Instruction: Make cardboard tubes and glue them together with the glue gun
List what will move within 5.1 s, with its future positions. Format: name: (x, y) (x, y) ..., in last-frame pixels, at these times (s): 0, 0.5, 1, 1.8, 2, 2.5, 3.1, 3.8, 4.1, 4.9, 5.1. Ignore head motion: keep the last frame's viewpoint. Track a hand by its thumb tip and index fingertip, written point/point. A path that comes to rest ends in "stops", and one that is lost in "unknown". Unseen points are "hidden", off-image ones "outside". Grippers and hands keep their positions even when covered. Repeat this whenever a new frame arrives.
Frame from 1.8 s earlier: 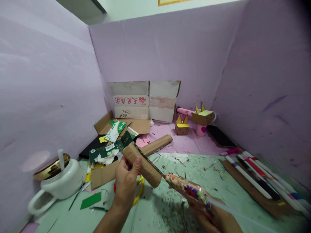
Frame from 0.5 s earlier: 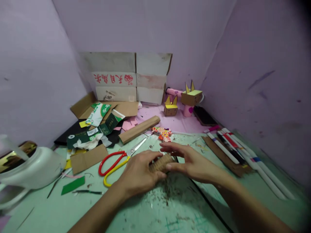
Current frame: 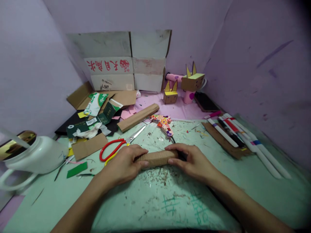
short cardboard tube: (156, 159) (132, 128) (152, 144) (154, 157) (155, 158) (156, 159) (154, 161) (150, 167) (167, 148) (163, 160) (167, 163)
left hand: (149, 163)/(154, 160) (125, 134)/(124, 129) (146, 150)/(146, 143) (145, 162)/(153, 153) (146, 163)/(153, 155) (146, 166)/(152, 156) (144, 170)/(153, 160) (120, 152)/(125, 146) (121, 151)/(125, 145) (156, 151)/(152, 156) (155, 159)/(158, 147)
right hand: (169, 159)/(165, 151) (169, 163)/(165, 164) (171, 137)/(165, 129) (164, 157)/(159, 150) (165, 159)/(160, 151) (166, 160)/(159, 153) (162, 165)/(158, 157) (154, 175)/(146, 165) (173, 147)/(157, 143) (170, 159)/(152, 152) (179, 172)/(158, 157)

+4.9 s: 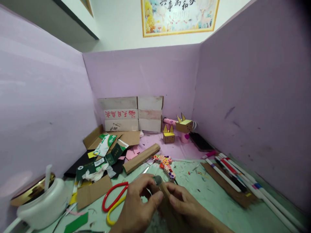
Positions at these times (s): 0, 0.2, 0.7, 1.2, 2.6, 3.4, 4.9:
short cardboard tube: (167, 202) (170, 204) (167, 212) (168, 202) (163, 192) (162, 193) (169, 205)
left hand: (161, 193)/(157, 199) (160, 200)/(162, 187) (158, 205)/(165, 210) (168, 212)/(170, 213) (148, 186)/(153, 190) (147, 181)/(147, 189) (157, 185)/(166, 192)
right hand: (172, 199)/(157, 195) (178, 211)/(163, 199) (179, 229)/(167, 188) (180, 210)/(174, 217) (164, 187)/(159, 188) (151, 179)/(151, 180) (173, 202)/(163, 191)

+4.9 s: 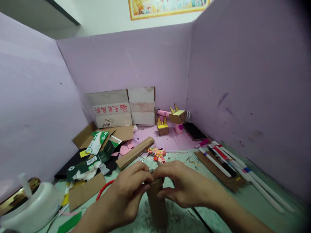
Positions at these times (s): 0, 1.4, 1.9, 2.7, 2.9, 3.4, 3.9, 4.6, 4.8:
short cardboard tube: (157, 203) (160, 212) (160, 176) (154, 173) (153, 175) (157, 182) (155, 181) (156, 180) (160, 180)
left hand: (145, 183)/(154, 190) (141, 221)/outside (143, 179)/(143, 156) (139, 177)/(137, 190) (136, 176)/(136, 185) (139, 178)/(138, 189) (137, 178)/(139, 186) (139, 181)/(139, 188) (139, 181)/(141, 190)
right hand: (162, 197)/(152, 187) (167, 214)/(173, 220) (177, 170)/(187, 176) (175, 176)/(178, 171) (175, 178)/(180, 169) (171, 194)/(170, 171) (174, 192)/(177, 170) (175, 186)/(175, 184) (181, 180)/(181, 170)

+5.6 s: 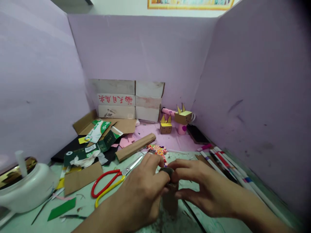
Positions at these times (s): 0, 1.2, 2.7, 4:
short cardboard tube: (169, 188) (178, 193) (155, 161) (164, 203)
left hand: (160, 187)/(171, 187) (157, 198)/(178, 203) (142, 170)/(145, 172) (155, 189)/(162, 197)
right hand: (177, 195)/(171, 192) (186, 201)/(192, 204) (175, 166)/(173, 156) (173, 194)/(175, 194)

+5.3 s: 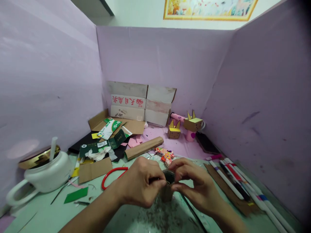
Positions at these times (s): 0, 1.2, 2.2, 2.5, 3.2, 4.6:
short cardboard tube: (167, 186) (171, 185) (164, 184) (164, 176) (170, 175) (180, 171)
left hand: (162, 181)/(165, 193) (166, 186)/(171, 194) (159, 166)/(159, 175) (155, 156)/(154, 147) (156, 159)/(160, 161) unknown
right hand: (171, 186)/(178, 186) (175, 180)/(181, 185) (155, 198)/(153, 174) (161, 201)/(161, 193) (173, 192)/(169, 155) (182, 163)/(172, 160)

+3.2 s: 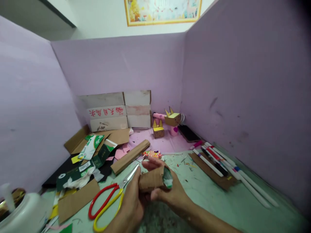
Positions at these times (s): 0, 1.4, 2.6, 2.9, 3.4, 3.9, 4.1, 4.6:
short cardboard tube: (155, 180) (163, 173) (145, 161) (152, 168) (152, 177) (151, 177) (153, 178) (148, 170)
right hand: (152, 201)/(149, 161) (162, 165)/(156, 163) (166, 156)/(165, 155) (157, 170)/(154, 162) (155, 180)/(157, 180) (151, 184)/(155, 178) (153, 181)/(156, 179) (160, 169)/(155, 172)

